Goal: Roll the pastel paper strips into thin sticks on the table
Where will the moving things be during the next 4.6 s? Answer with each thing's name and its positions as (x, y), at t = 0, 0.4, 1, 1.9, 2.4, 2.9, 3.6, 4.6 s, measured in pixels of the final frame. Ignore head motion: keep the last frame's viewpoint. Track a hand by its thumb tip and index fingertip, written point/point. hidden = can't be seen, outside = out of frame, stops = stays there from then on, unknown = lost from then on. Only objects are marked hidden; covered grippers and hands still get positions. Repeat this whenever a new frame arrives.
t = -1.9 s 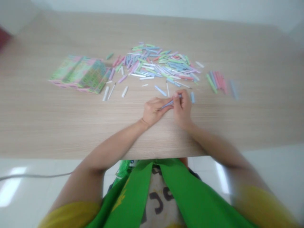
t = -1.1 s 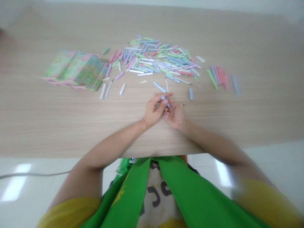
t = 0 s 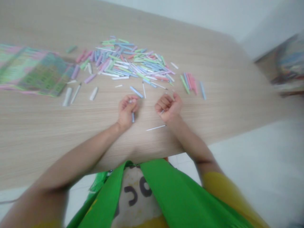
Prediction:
light blue pen barrel: (133, 117) (135, 111) (137, 103) (143, 109) (144, 111) (134, 113) (138, 119) (135, 122)
thin white pen refill: (156, 128) (152, 114) (134, 95) (134, 95) (138, 101) (142, 106) (141, 108) hidden
small white pen insert: (161, 113) (167, 109) (164, 110) (153, 105) (150, 106) (153, 105) (142, 121) hidden
left hand: (140, 105)/(138, 103) (145, 117)/(141, 117) (144, 102)/(142, 101) (153, 108)/(154, 111) (149, 110)/(152, 112) (140, 107)/(138, 104) (138, 111)/(135, 113) (138, 109)/(140, 106)
right hand: (173, 91)/(171, 103) (182, 87)/(177, 100) (177, 89)/(173, 102) (160, 97)/(160, 102) (152, 105)/(153, 105) (157, 106)/(157, 107) (142, 123)/(139, 124) (136, 124)/(134, 117)

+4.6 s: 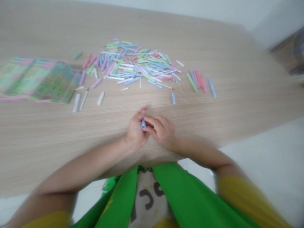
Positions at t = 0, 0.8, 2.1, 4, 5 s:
light blue pen barrel: (143, 124) (173, 101) hidden (120, 94) (126, 97)
thin white pen refill: hidden (166, 140) (114, 92) stops
thin white pen refill: (166, 86) (166, 86) (166, 86) (166, 86) (156, 97)
left hand: (146, 110)/(148, 108) (168, 141)/(162, 133) (157, 113)/(161, 104) (123, 93)/(123, 95) (130, 95)/(129, 96)
right hand: (145, 126)/(143, 120) (180, 100)/(174, 97) unknown

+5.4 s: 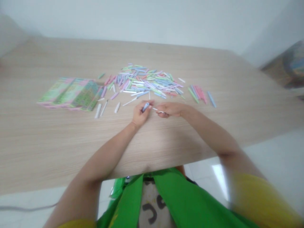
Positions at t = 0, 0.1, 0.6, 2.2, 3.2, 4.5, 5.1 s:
light blue pen barrel: (145, 107) (147, 109) (145, 111) (156, 116) hidden (175, 111) (167, 119)
thin white pen refill: (159, 111) (157, 116) (159, 115) (167, 116) hidden (171, 109) (166, 121)
left hand: (153, 107)/(153, 110) (153, 107)/(151, 113) (147, 108)/(149, 110) (159, 117)/(156, 118) unknown
right hand: (154, 111)/(162, 112) (151, 114)/(159, 115) (157, 118)/(157, 111) (171, 111)/(172, 116) (158, 122)/(156, 120) (185, 102)/(179, 111) (181, 109)/(171, 113)

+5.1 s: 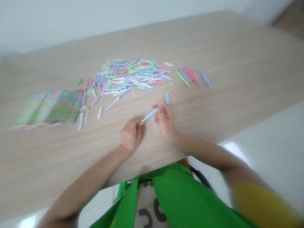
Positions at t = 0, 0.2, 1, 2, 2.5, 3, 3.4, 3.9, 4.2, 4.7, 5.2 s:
light blue pen barrel: (151, 115) (151, 115) (152, 113) (141, 108) (153, 116) (151, 114) (147, 110) (137, 113) (135, 130) (134, 117) (125, 142)
thin white pen refill: (143, 120) (143, 120) (140, 113) (132, 92) (156, 112) (154, 110) (149, 104) (140, 104) (140, 101) (140, 109) (131, 105)
left hand: (142, 123)/(142, 122) (140, 123)/(139, 123) (135, 115)/(136, 113) (132, 87)/(138, 96) (158, 121)/(157, 108) (155, 118)/(145, 99) (151, 107)/(152, 119) (139, 98)/(135, 118) (144, 105)/(139, 116) (137, 96)/(138, 122) (139, 114)/(135, 135)
right hand: (161, 102)/(154, 107) (159, 104)/(154, 110) (161, 100)/(157, 110) (151, 114)/(149, 112) (154, 108)/(152, 108) (155, 102)/(152, 105) (143, 96)/(149, 104) (132, 86)/(142, 101) (127, 82)/(142, 98) (128, 89)/(142, 112) (114, 114)/(133, 128)

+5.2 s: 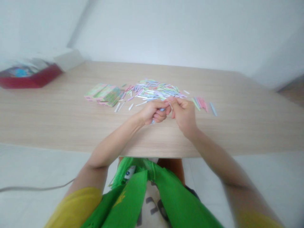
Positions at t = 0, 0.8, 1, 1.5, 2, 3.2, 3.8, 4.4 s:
light blue pen barrel: (158, 115) (153, 112) (150, 110) (154, 112) (155, 115) (149, 104) (154, 111) (154, 109)
thin white pen refill: (164, 102) (155, 102) (150, 104) (156, 108) (157, 111) (150, 100) (157, 109) (157, 107)
left hand: (172, 103)/(166, 113) (156, 105)/(153, 109) (152, 105)/(151, 110) (158, 109)/(157, 117) (156, 113)/(156, 119) (150, 102)/(149, 109) (156, 110)/(154, 115) (155, 109)/(154, 113)
right hand: (168, 95)/(165, 109) (189, 109)/(189, 108) (186, 109)/(187, 109) (186, 107)/(186, 107) (185, 111)/(184, 109) (178, 115)/(178, 117) (173, 121)/(171, 123) (169, 118)/(171, 119)

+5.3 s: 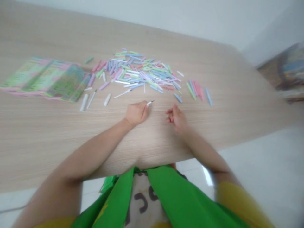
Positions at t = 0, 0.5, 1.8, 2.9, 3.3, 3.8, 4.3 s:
light blue pen barrel: (146, 106) hidden hidden hidden hidden (138, 110) (135, 105)
thin white pen refill: (150, 103) (156, 110) (159, 113) (159, 116) (160, 117) (138, 96) (135, 96)
left hand: (149, 105)/(146, 109) (154, 113)/(151, 112) (155, 115)/(152, 114) (158, 117)/(154, 120) (159, 119)/(155, 123) (139, 97)/(140, 106) (137, 100)/(135, 107)
right hand: (175, 98)/(169, 113) (173, 103)/(170, 115) (167, 106)/(163, 117) (166, 107)/(158, 110) (184, 100)/(166, 102) (193, 97)/(188, 98) (177, 100)/(180, 96)

